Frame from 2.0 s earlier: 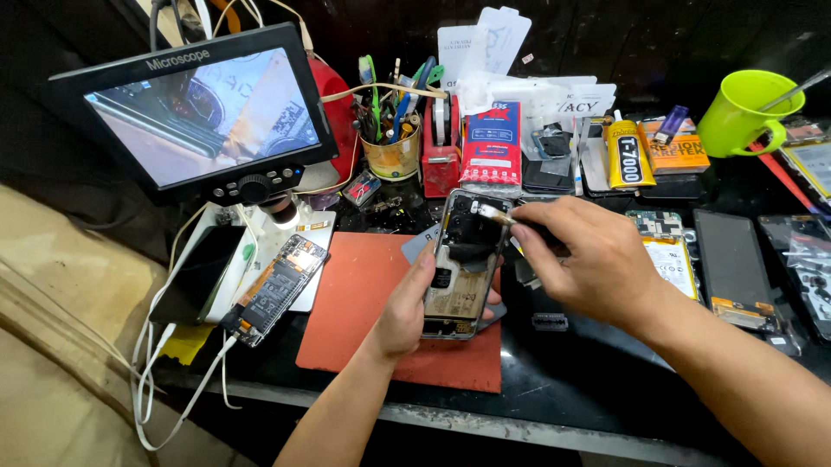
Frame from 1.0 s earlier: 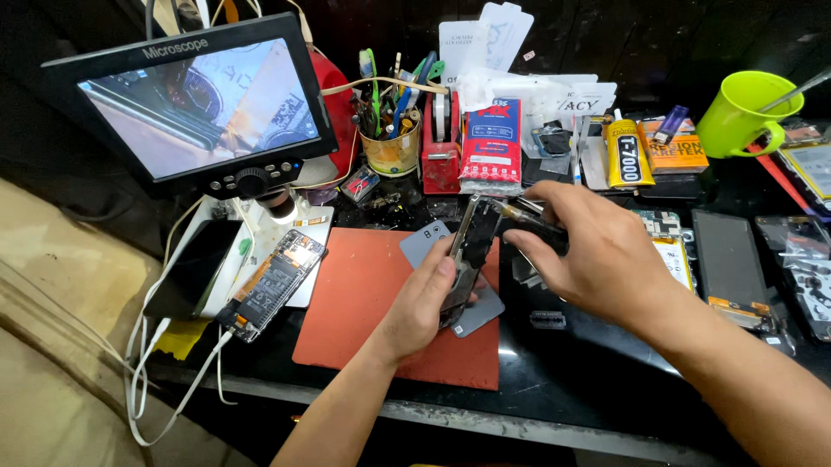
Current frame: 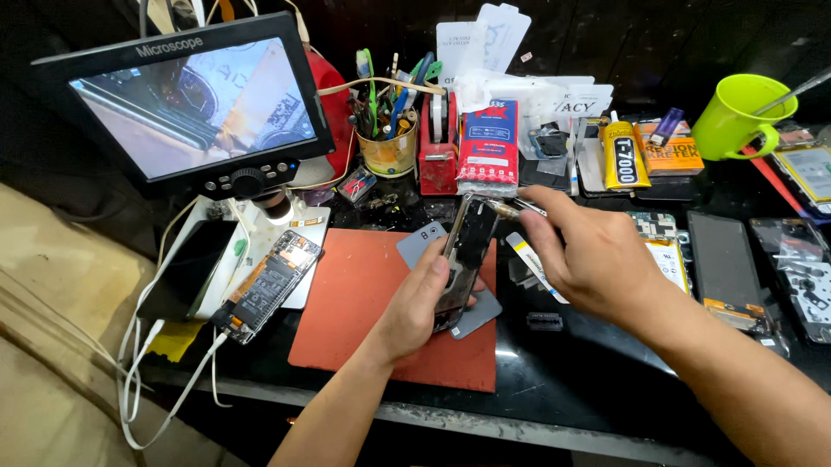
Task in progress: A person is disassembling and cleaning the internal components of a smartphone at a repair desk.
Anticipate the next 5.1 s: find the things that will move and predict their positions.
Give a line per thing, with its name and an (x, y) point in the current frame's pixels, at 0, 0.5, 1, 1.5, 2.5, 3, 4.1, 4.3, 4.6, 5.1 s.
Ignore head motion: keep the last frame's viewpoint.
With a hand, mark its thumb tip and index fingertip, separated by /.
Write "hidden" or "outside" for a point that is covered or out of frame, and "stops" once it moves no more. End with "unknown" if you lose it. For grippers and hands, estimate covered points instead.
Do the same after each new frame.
smartphone with exposed black and silver internals: (465, 262) (464, 264) (458, 261) (454, 255) (382, 228) (385, 229) (396, 233) (406, 240) (415, 241) (417, 242)
black-handled scraping tool with metal tip: (519, 215) (524, 223) (518, 215) (519, 214) hidden hidden (434, 170) (443, 191) (455, 192) (448, 192)
left hand: (441, 260)/(468, 242) (438, 261)/(469, 243) (428, 255)/(467, 231) (421, 253)/(454, 226) (350, 230)/(379, 199) (356, 233)/(383, 201) (363, 231)/(400, 205) (369, 236)/(413, 211) (382, 241)/(423, 213) (389, 243)/(427, 216)
right hand: (526, 223)/(522, 197) (515, 229)/(514, 203) (522, 220)/(512, 206) (519, 219)/(508, 200) (467, 288)/(473, 284) (473, 289)/(472, 286) (472, 191)/(411, 156) (447, 193)/(412, 153) (450, 191)/(442, 187) (449, 194)/(439, 189)

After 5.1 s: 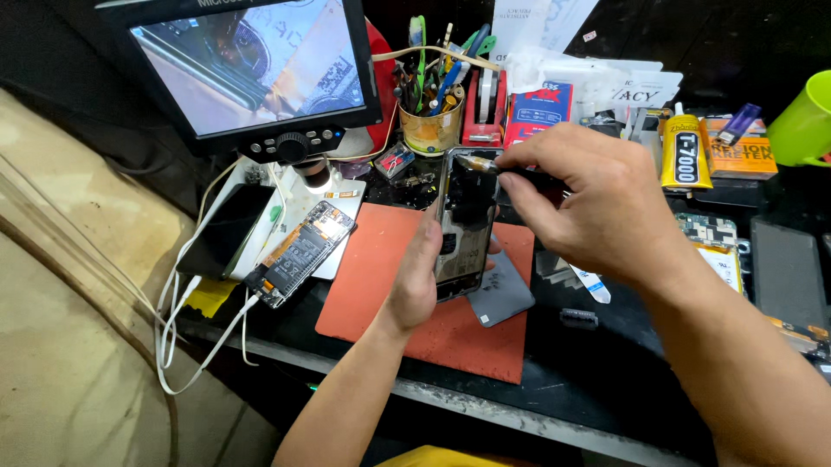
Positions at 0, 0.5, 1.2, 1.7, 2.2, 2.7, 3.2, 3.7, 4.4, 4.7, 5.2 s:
right hand: (509, 174)/(500, 169) (514, 185)/(507, 156) (513, 174)/(510, 157) (511, 169)/(504, 152) (509, 164)/(505, 159) (507, 167)/(504, 160) (506, 174)/(507, 159) (506, 175)/(504, 154) (506, 175)/(503, 151) (512, 169)/(506, 163) (497, 179)/(493, 173)

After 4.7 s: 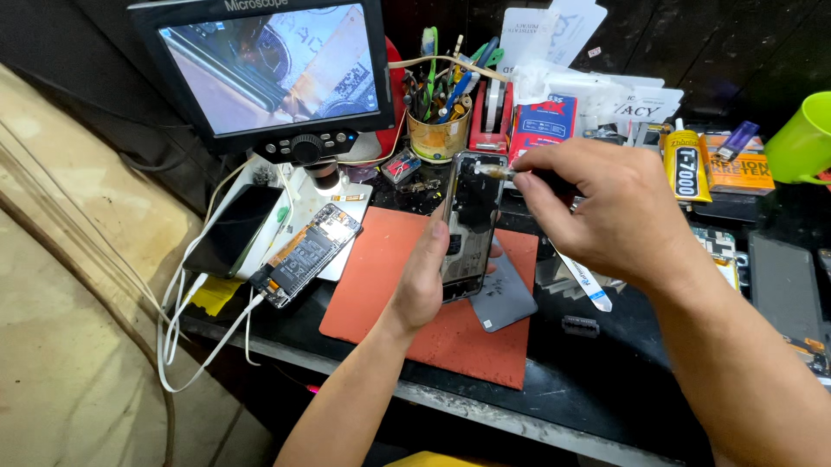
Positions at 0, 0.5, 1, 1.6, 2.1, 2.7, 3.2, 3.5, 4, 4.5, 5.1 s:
smartphone with exposed black and silver internals: (470, 226) (471, 227) (471, 225) (470, 226) (470, 225) (461, 221) (400, 261) (388, 282) (384, 285) (385, 284) (393, 287)
black-handled scraping tool with metal tip: (517, 176) (510, 184) (517, 191) (511, 186) (501, 182) (525, 157) (505, 243) (493, 279) hidden hidden hidden
left hand: (443, 222)/(481, 199) (447, 223)/(482, 196) (448, 224)/(472, 195) (444, 223)/(473, 196) (445, 223)/(470, 196) (425, 214)/(469, 196) (368, 255)/(411, 230) (354, 288)/(384, 258) (348, 290)/(376, 254) (347, 287)/(403, 260) (356, 293)/(389, 257)
right hand: (524, 176)/(518, 170) (509, 186)/(505, 180) (503, 199)/(502, 168) (509, 191)/(507, 168) (506, 192)/(506, 163) (533, 173)/(516, 149) (510, 250)/(498, 235) (497, 288)/(505, 286) (507, 296)/(515, 294) (525, 293)/(521, 291) (524, 284)/(501, 265)

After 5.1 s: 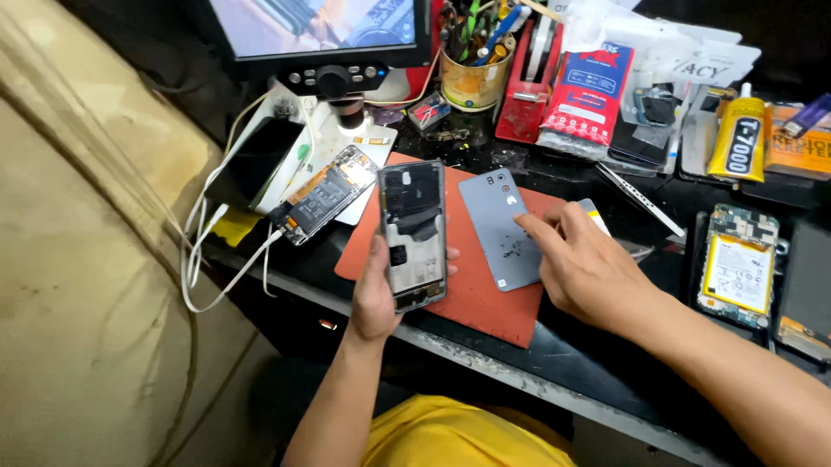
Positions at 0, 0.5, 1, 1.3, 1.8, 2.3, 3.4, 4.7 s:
smartphone with exposed black and silver internals: (414, 236) (469, 228) (494, 240) stops
black-handled scraping tool with metal tip: hidden (546, 247) (532, 241) (527, 240) (537, 244) (534, 243) (522, 242) (519, 245)
left hand: (377, 238)/(413, 205) (434, 231)/(485, 205) (463, 249)/(505, 231) (464, 251)/(504, 233) (469, 255)/(503, 229) (467, 251)/(504, 224) (466, 252)/(506, 234) (470, 256)/(506, 225)
right hand: (549, 247)/(528, 226) (563, 263)/(542, 223) (541, 253)/(537, 239) stops

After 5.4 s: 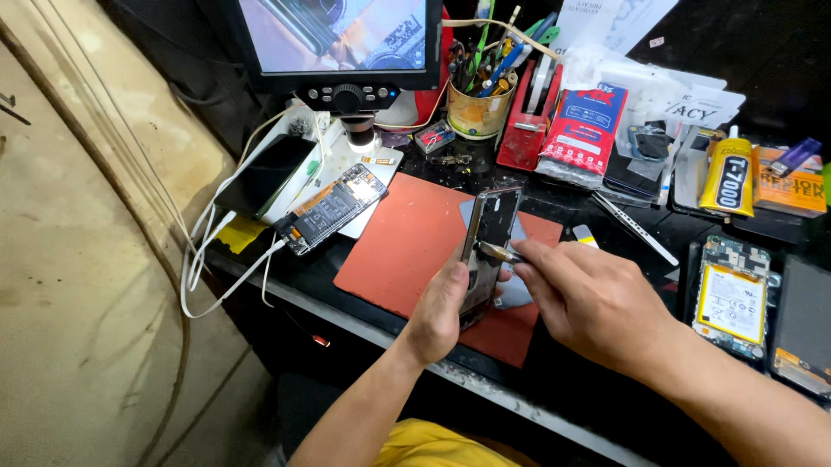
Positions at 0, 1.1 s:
smartphone with exposed black and silver internals: (484, 256) (429, 245)
left hand: (462, 266)/(502, 252) (400, 238)/(421, 214)
right hand: (514, 280)/(516, 237) (525, 269)/(534, 266)

